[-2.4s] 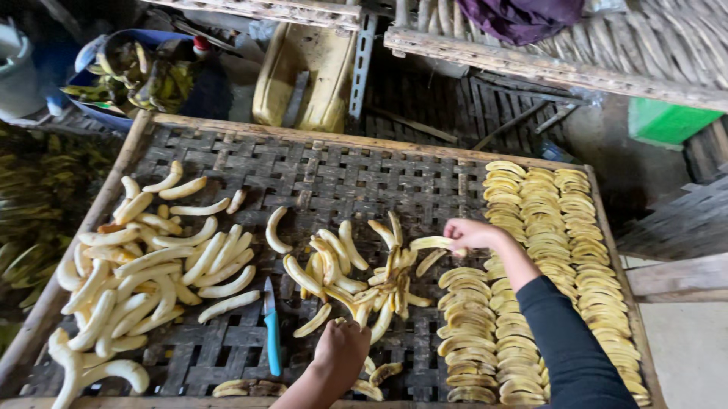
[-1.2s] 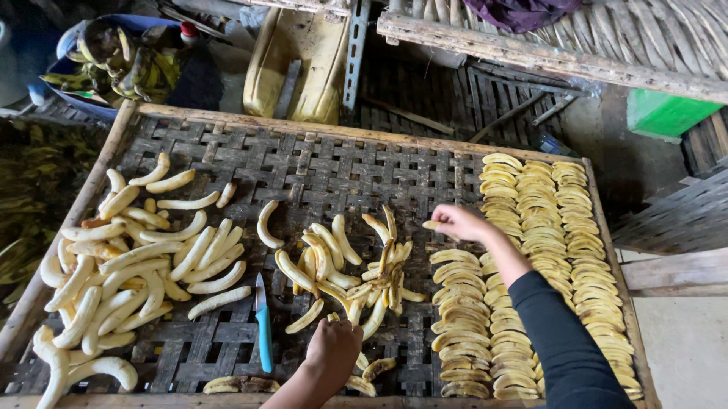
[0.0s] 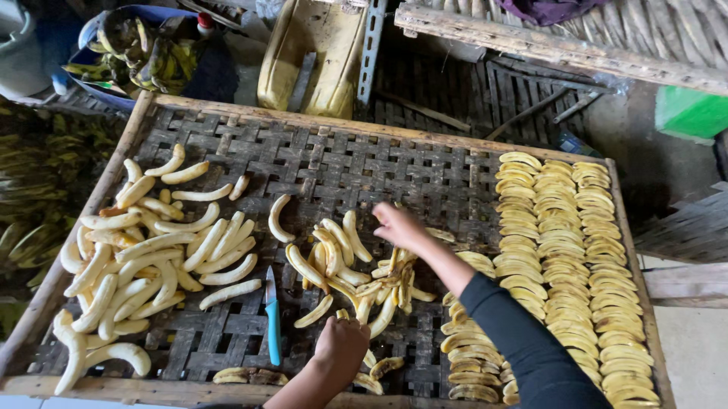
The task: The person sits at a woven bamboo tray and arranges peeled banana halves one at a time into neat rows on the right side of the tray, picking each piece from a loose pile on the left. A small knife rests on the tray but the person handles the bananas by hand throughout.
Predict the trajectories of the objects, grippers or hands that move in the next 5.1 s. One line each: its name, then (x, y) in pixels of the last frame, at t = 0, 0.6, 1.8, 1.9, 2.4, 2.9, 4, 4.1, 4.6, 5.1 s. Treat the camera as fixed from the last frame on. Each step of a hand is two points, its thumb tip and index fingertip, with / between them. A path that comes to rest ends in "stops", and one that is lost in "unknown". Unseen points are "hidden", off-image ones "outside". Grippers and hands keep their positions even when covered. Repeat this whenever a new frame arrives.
peeled banana half: (354, 236) (358, 233) (424, 241) (423, 241) (428, 222) (426, 211) (459, 245) stops
peeled banana half: hidden hidden hidden hidden (447, 229) (447, 229) (447, 229) (447, 229) (440, 210) (458, 233)
right hand: (375, 232)/(376, 217) (361, 240)/(364, 242) (431, 254)/(431, 240) (434, 248)/(430, 235) (425, 236)/(429, 220) (424, 219)/(431, 209) (454, 244)/(454, 241) (457, 242)/(456, 239) (441, 220)/(447, 205) (469, 235)/(467, 230)

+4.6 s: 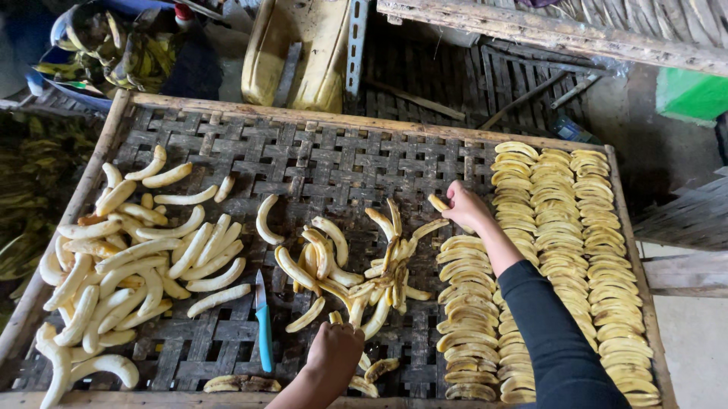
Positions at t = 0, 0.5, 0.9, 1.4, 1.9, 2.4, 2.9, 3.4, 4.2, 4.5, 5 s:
thin browned banana slice: (429, 228) (429, 228) (429, 228) (429, 228) (429, 228) (429, 228) (429, 228) (429, 228) (411, 229) (391, 209) (399, 201)
peeled banana half: (440, 204) (463, 230) stops
peeled banana half: (333, 235) (333, 235) (333, 235) (333, 235) (333, 235) (344, 240) (458, 214) (471, 217) stops
left hand: (347, 352)/(350, 340) (342, 358)/(347, 341) (340, 357)/(344, 345) (341, 349)/(345, 336) (345, 345)/(349, 329) (356, 343)/(359, 329) (347, 342)/(348, 332) (348, 343)/(348, 335) (351, 342)/(351, 332) stops
right hand: (443, 212)/(449, 196) (474, 228)/(471, 223) (445, 234)/(447, 224) (438, 218)/(439, 218) (362, 230)/(366, 227) (341, 235)/(342, 224) (459, 208)/(457, 200) (473, 209)/(471, 202) (420, 232)/(420, 228) (391, 198)/(383, 195) (346, 262)/(318, 230)

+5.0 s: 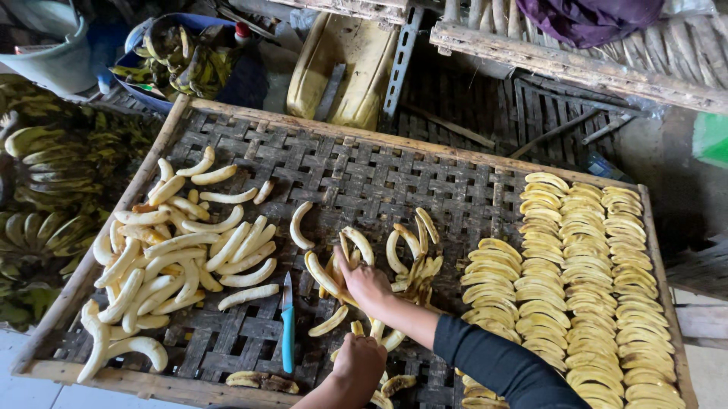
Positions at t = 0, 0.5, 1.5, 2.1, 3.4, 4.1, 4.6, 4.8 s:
peeled banana half: (361, 242) (368, 243) (492, 230) (495, 236) stops
yellow banana slice: hidden hidden hidden (422, 214) (491, 222) (499, 227) stops
peeled banana half: hidden hidden hidden hidden hidden hidden (358, 223) (402, 211)
left hand: (370, 367)/(371, 354) (368, 376)/(369, 357) (361, 374)/(361, 357) (364, 369)/(365, 357) (362, 378)/(360, 365) stops
right hand: (368, 280)/(343, 246) (372, 268)/(369, 237) (487, 219)/(481, 221) (426, 217)/(421, 213) (488, 217)/(482, 214) (386, 227)/(387, 222) (361, 240)/(368, 238) (404, 212)/(403, 208)

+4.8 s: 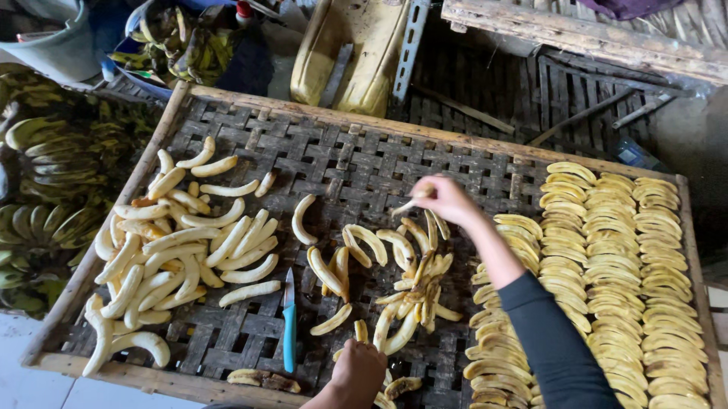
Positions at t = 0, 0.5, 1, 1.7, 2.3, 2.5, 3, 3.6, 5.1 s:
peeled banana half: (411, 203) (519, 209) (509, 211) (513, 210) (513, 210) (513, 210) (513, 210) (513, 210) hidden
peeled banana half: hidden (316, 272) (316, 272) (314, 255) (494, 187) (509, 196) (520, 201) stops
curved peeled banana: (298, 219) (298, 219) (298, 219) (298, 219) (298, 219) (298, 219) (298, 219) (318, 199) (261, 221)
peeled banana half: (370, 240) (370, 240) (370, 240) (370, 240) (370, 240) (370, 240) (370, 240) hidden (454, 175)
left hand: (372, 373)/(371, 359) (365, 375)/(363, 366) (366, 375)/(364, 365) (368, 373)/(365, 362) (366, 372)/(363, 363) (363, 367)/(360, 360) (375, 363)/(369, 358) (389, 353)/(381, 354) (385, 356)/(379, 352)
right hand: (414, 203)/(413, 199) (524, 204)/(522, 190) (520, 203)/(512, 198) (317, 268)/(308, 240) (486, 184)/(476, 182) (499, 190)/(491, 186) (453, 183)/(449, 176) (314, 213)/(321, 180) (453, 181)/(452, 179)

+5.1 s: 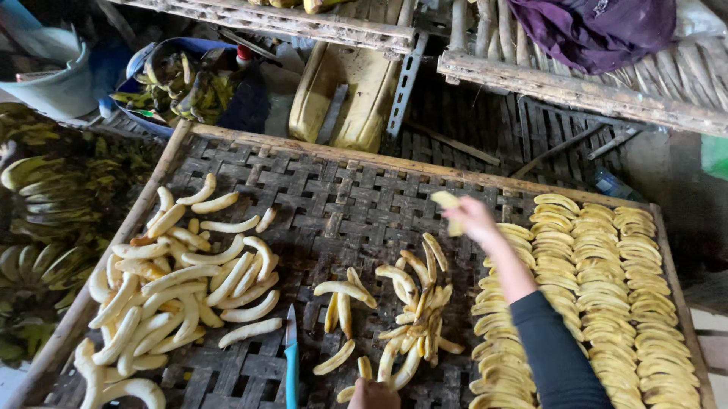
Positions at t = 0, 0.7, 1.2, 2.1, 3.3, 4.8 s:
peeled banana half: (448, 206) (493, 221) (506, 223) (506, 223) (506, 223) hidden
peeled banana half: (397, 276) (397, 276) (373, 285) (508, 209) stops
yellow banana slice: hidden hidden hidden (411, 281) (412, 253) (500, 204)
left hand: (387, 390)/(381, 387) (392, 360)/(399, 336) (384, 318)/(376, 305) (409, 289)/(406, 277) (423, 246)/(412, 232) (362, 254)/(366, 227)
right hand: (447, 211)/(446, 208) (500, 212)/(488, 201) (387, 283)/(381, 269) (510, 209)/(509, 196) (411, 256)/(409, 241) (521, 193)/(514, 186)

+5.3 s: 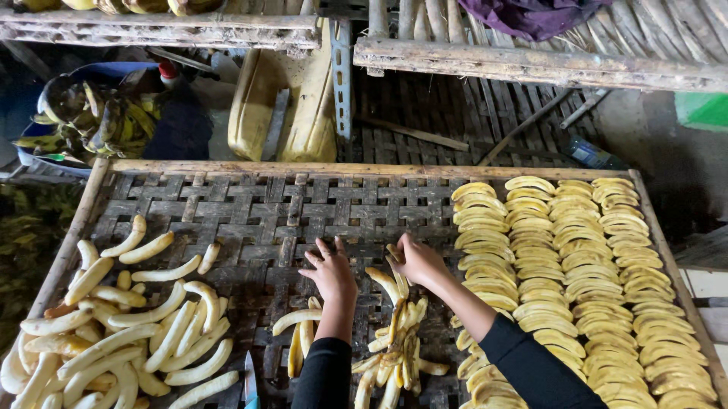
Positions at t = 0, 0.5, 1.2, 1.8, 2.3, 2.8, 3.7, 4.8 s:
small banana slice: hidden hidden (393, 329) (399, 318) (509, 188) hidden hidden hidden
short banana slice: hidden hidden hidden hidden hidden hidden (446, 227) (494, 186)
right hand: (391, 264)/(401, 247) (397, 263)/(400, 252) (399, 326)/(398, 321) (405, 329)/(406, 326) (501, 184)/(506, 178) (470, 204)/(463, 201) (453, 226)/(452, 220) (407, 296)/(403, 294)

